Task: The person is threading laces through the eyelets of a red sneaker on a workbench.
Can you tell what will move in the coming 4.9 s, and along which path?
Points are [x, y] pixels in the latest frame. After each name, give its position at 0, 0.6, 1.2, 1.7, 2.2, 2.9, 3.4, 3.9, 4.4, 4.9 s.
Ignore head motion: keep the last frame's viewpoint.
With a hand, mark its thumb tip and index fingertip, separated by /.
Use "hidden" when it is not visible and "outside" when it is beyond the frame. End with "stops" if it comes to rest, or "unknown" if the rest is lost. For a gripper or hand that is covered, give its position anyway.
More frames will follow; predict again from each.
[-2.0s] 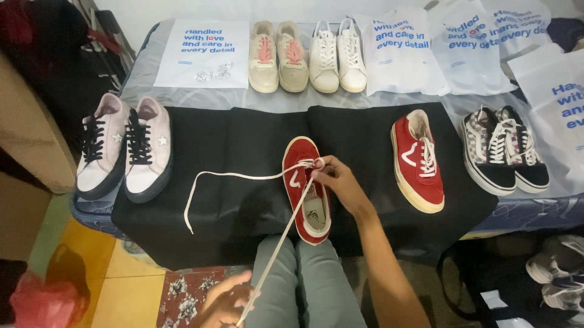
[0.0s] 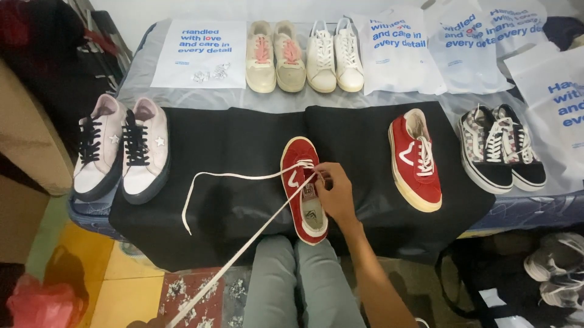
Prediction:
left hand: outside/[268, 326] [279, 234]/[285, 225] [295, 170]/[295, 170] [230, 207]/[236, 209] [136, 250]/[153, 253] unknown
right hand: [319, 179]/[315, 168] [317, 176]/[310, 173] [316, 178]/[311, 173] [316, 179]/[312, 175] [313, 178]/[309, 172] [334, 217]/[327, 211] [351, 303]/[343, 292] outside [382, 158]/[392, 144] [310, 177]/[307, 174]

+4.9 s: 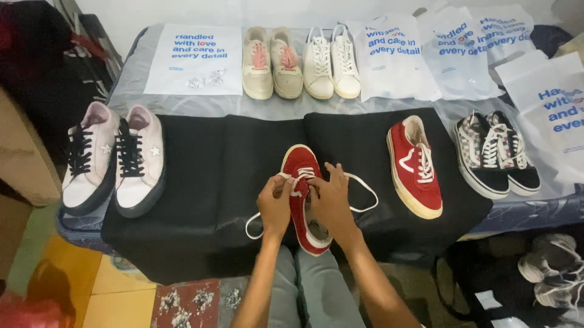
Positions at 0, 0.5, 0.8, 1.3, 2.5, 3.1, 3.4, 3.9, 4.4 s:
left hand: [293, 179]/[293, 181] [296, 178]/[296, 177] [299, 178]/[299, 178] [303, 188]/[302, 184] [299, 183]/[303, 184] [299, 181]/[299, 189] [300, 183]/[301, 185] [304, 188]/[303, 179] [302, 187]/[306, 181]
right hand: [313, 188]/[309, 185] [310, 187]/[308, 182] [308, 188]/[306, 182] [309, 187]/[308, 185] [339, 219]/[334, 224] [419, 284]/[407, 282] [459, 294]/[442, 305] [314, 197]/[318, 187] [310, 190]/[311, 189]

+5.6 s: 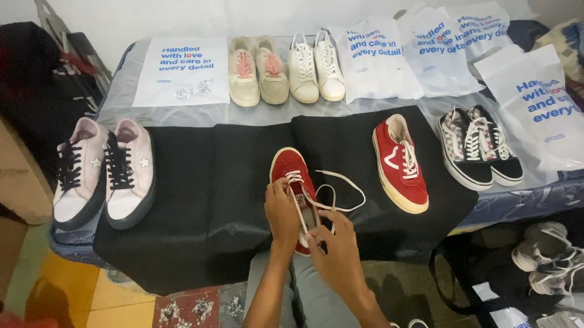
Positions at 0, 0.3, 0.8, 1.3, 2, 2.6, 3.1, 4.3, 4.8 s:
left hand: [287, 188]/[287, 180] [288, 188]/[288, 182] [289, 192]/[287, 182] [293, 187]/[279, 171] [293, 181]/[296, 185] [266, 186]/[274, 186] [222, 201]/[229, 198] [138, 258]/[138, 260] [306, 191]/[301, 190]
right hand: [308, 241]/[310, 233] [302, 260]/[305, 256] [313, 207]/[319, 205] [312, 209]/[309, 215] [309, 210]/[315, 215] [308, 196]/[304, 201] [364, 170]/[360, 179] [495, 170]/[497, 158] [329, 186]/[330, 181]

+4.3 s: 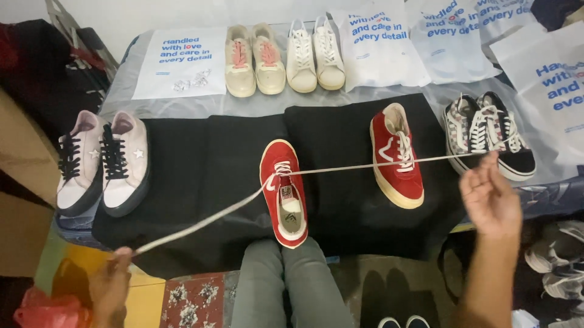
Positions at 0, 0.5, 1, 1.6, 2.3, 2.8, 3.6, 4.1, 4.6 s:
left hand: [127, 247]/[129, 248] [285, 185]/[281, 184] [285, 181]/[288, 175] [289, 185]/[288, 177] [284, 203]/[284, 202] [241, 266]/[247, 267] [199, 294]/[210, 274] [171, 305]/[174, 294] [161, 304]/[163, 296]
right hand: [488, 165]/[492, 151] [315, 180]/[316, 174] [293, 173]/[297, 171] [293, 180]/[293, 176] [289, 191]/[294, 174] [298, 189]/[295, 178] [299, 188]/[299, 177] [300, 190]/[298, 177] [295, 183]/[296, 168]

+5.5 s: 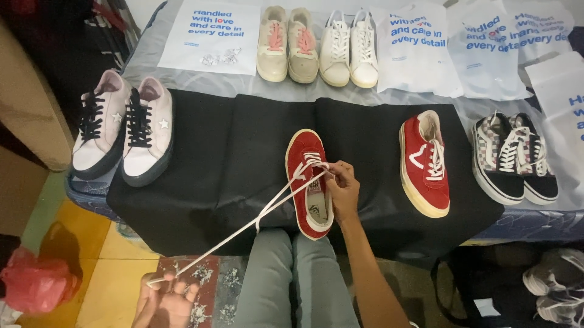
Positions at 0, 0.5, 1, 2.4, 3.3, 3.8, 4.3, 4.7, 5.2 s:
white shoelace: [313, 163] [311, 162] [314, 164] [319, 167] [322, 167] [327, 173] [312, 163] stops
left hand: [154, 286]/[156, 283] [130, 305]/[135, 300] [276, 222]/[292, 222] [315, 165]/[307, 151] [313, 168]/[308, 151] [313, 168]/[308, 152] [313, 175]/[302, 157] [311, 178]/[303, 173] [315, 183]/[304, 175]
right hand: [326, 173]/[325, 165] [326, 176]/[324, 164] [315, 177]/[315, 168] [327, 207]/[321, 203] [342, 325]/[350, 323] [541, 304]/[511, 324] [338, 185]/[350, 162] [308, 177]/[310, 177] [312, 176]/[309, 169]

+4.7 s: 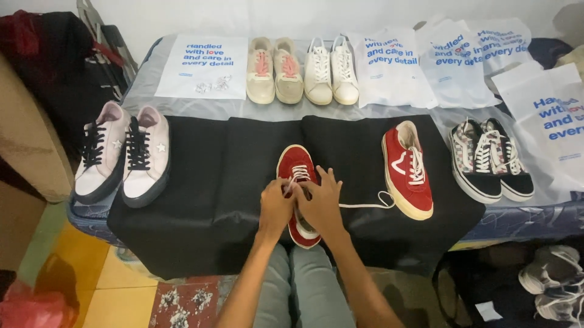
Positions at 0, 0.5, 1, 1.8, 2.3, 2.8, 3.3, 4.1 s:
left hand: [299, 188]/[292, 184] [302, 192]/[292, 185] [275, 190]/[279, 188] [136, 251]/[146, 248] [136, 232]/[134, 225] [274, 187]/[274, 183] [285, 180]/[284, 178] [289, 183]/[289, 179]

